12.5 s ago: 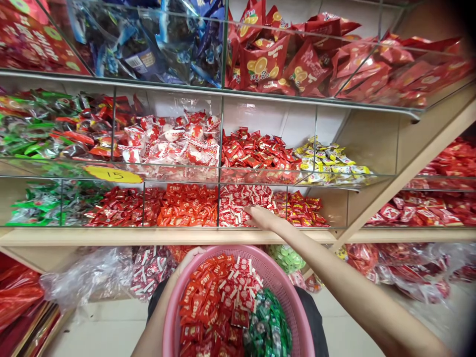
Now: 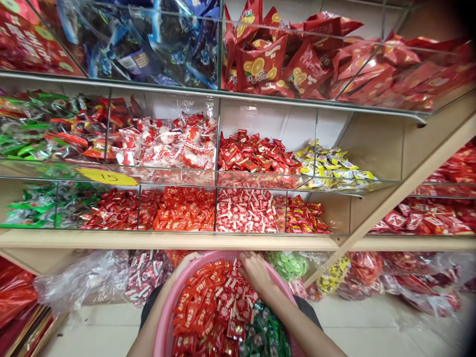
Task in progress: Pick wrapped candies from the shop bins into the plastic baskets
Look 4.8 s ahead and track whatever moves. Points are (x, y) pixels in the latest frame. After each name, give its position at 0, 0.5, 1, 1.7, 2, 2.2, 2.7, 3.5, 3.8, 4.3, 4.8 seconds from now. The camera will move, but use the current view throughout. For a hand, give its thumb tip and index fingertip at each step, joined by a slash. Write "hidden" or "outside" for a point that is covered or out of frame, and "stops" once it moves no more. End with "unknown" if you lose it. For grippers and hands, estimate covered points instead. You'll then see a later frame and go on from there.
pink plastic basket: (229, 315) (231, 315) (232, 309) (231, 300) (231, 300) (231, 301) (231, 302) (233, 313) (232, 315) (231, 317) (231, 319)
red and white wrapped candy: hidden hidden hidden hidden hidden hidden hidden (242, 210) (233, 257) (239, 270) hidden
left hand: (199, 257)/(205, 255) (196, 253)/(202, 249) (191, 256)/(198, 252) (197, 273)/(203, 260) (197, 276)/(203, 260) (192, 268)/(200, 259) (191, 264)/(198, 258) (200, 255)/(206, 256) (203, 257)/(210, 261) (203, 256)/(211, 253) (195, 273)/(202, 259)
right hand: (245, 267)/(241, 262) (233, 282)/(231, 273) (232, 227)/(232, 228) (234, 219)/(231, 207) (234, 218)/(234, 212) (233, 218)/(234, 213) (234, 221)/(237, 214) (239, 216)/(239, 208) (234, 262)/(232, 251) (238, 278)/(242, 271) (236, 283)/(239, 276)

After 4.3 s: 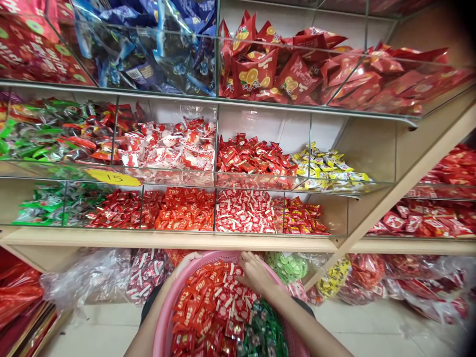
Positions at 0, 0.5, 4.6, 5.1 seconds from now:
left hand: (202, 255)/(210, 253) (195, 272)/(202, 258) unknown
right hand: (237, 277)/(240, 271) (234, 282)/(237, 276) (233, 228)/(232, 222) (232, 229)/(232, 222)

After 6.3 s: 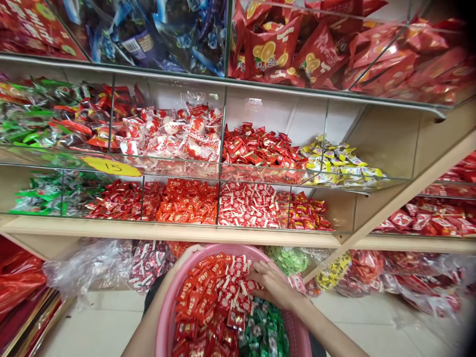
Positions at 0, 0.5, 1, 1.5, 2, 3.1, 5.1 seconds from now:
left hand: (201, 265)/(209, 249) (199, 265)/(206, 248) (198, 265)/(206, 248) (197, 265)/(204, 247) (194, 256)/(201, 251) (194, 256)/(201, 251) unknown
right hand: (251, 295)/(246, 283) (253, 290)/(249, 278) (259, 305)/(257, 290) (249, 284)/(253, 278) (242, 207)/(237, 206) (246, 217)/(246, 211) (247, 219)/(242, 213)

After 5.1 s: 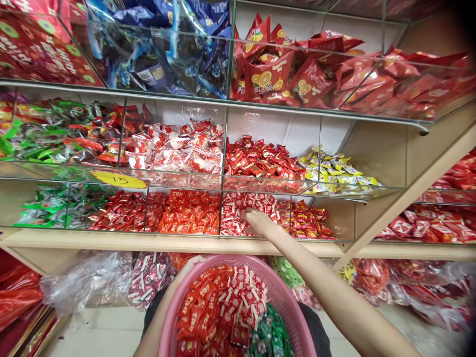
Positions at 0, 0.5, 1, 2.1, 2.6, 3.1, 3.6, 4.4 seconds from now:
pink plastic basket: hidden (236, 318) (237, 322) (237, 334) (237, 334) (236, 331) (236, 328) (236, 309)
red and white wrapped candy: hidden hidden (243, 215) (247, 309) hidden hidden hidden hidden
right hand: (249, 228)/(244, 222) (249, 228)/(245, 220) (246, 230)/(241, 224) (248, 318)/(248, 312) (244, 322)/(239, 315) (252, 292)/(246, 281) (243, 299)/(241, 293) (231, 192)/(236, 193)

